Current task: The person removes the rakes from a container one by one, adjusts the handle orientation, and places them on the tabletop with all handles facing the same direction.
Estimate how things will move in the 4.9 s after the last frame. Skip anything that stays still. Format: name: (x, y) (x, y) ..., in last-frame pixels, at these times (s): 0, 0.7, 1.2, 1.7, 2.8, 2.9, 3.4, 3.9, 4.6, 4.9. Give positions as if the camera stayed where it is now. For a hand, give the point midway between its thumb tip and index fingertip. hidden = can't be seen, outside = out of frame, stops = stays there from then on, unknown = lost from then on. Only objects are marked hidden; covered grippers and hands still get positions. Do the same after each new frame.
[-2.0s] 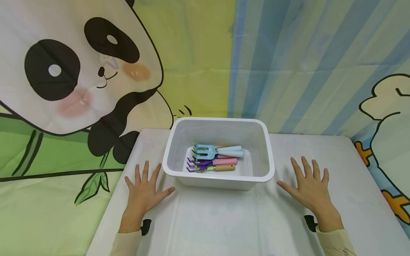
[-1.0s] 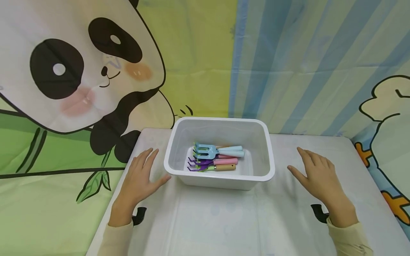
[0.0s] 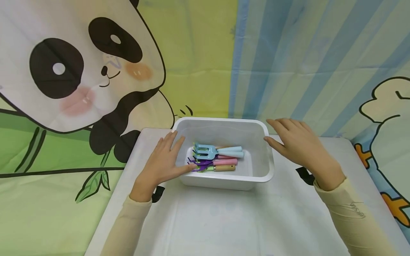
light blue hand rake: (218, 151) (218, 151) (218, 151) (218, 151) (219, 156) (219, 156) (219, 151) (226, 140) (256, 130) (272, 129)
right hand: (266, 131) (225, 128) (219, 144) (224, 152) (225, 160) (224, 160) (222, 155) (228, 145) (259, 136) (275, 136)

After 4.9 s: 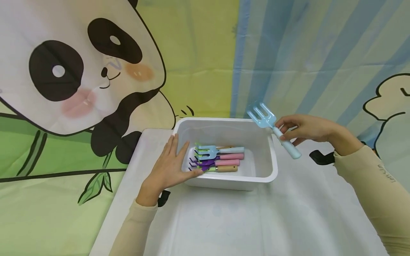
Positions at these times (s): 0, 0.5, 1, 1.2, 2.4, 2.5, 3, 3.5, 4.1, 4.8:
light blue hand rake: (274, 129) (293, 135) (294, 154) (292, 157) (288, 160) (288, 161) (288, 161) (282, 158) stops
right hand: (278, 135) (295, 141) (296, 158) (294, 161) (289, 167) (289, 167) (290, 167) (291, 164) (287, 140) (242, 124)

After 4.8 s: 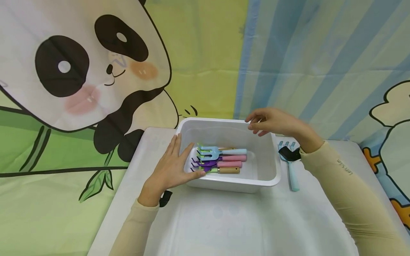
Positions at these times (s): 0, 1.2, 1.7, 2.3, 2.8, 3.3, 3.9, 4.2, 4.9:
light blue hand rake: (222, 152) (222, 152) (222, 153) (223, 155) (223, 155) (225, 148) (232, 138) (242, 133) (295, 138)
right hand: (247, 125) (222, 148) (225, 154) (227, 159) (228, 158) (227, 152) (233, 144) (244, 139) (296, 144)

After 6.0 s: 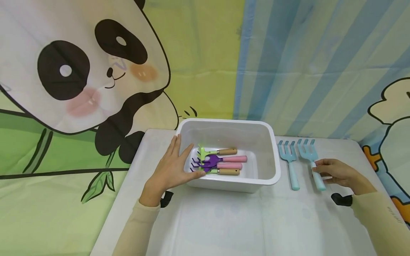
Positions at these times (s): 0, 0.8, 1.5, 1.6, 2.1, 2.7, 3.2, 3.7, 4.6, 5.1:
right hand: (313, 169) (310, 169) (311, 169) (311, 170) (311, 168) (299, 143) (270, 126) (233, 132) (222, 153) (225, 161)

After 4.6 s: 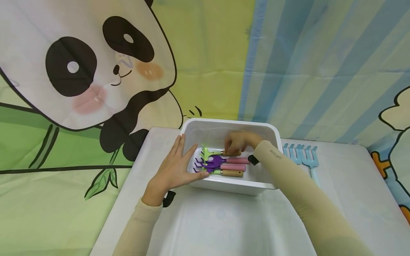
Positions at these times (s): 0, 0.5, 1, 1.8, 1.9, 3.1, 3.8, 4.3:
purple rake with pink handle: (226, 161) (226, 161) (225, 163) (226, 162) (228, 161) (247, 139) (279, 135) (313, 146)
right hand: (226, 154) (229, 162) (230, 165) (231, 164) (232, 163) (248, 144) (280, 140) (314, 150)

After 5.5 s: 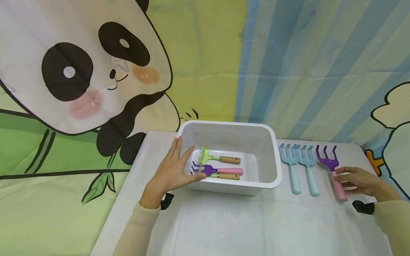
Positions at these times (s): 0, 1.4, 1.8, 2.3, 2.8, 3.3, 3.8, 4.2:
right hand: (335, 177) (332, 170) (316, 148) (279, 131) (237, 133) (217, 153) (218, 167) (219, 173)

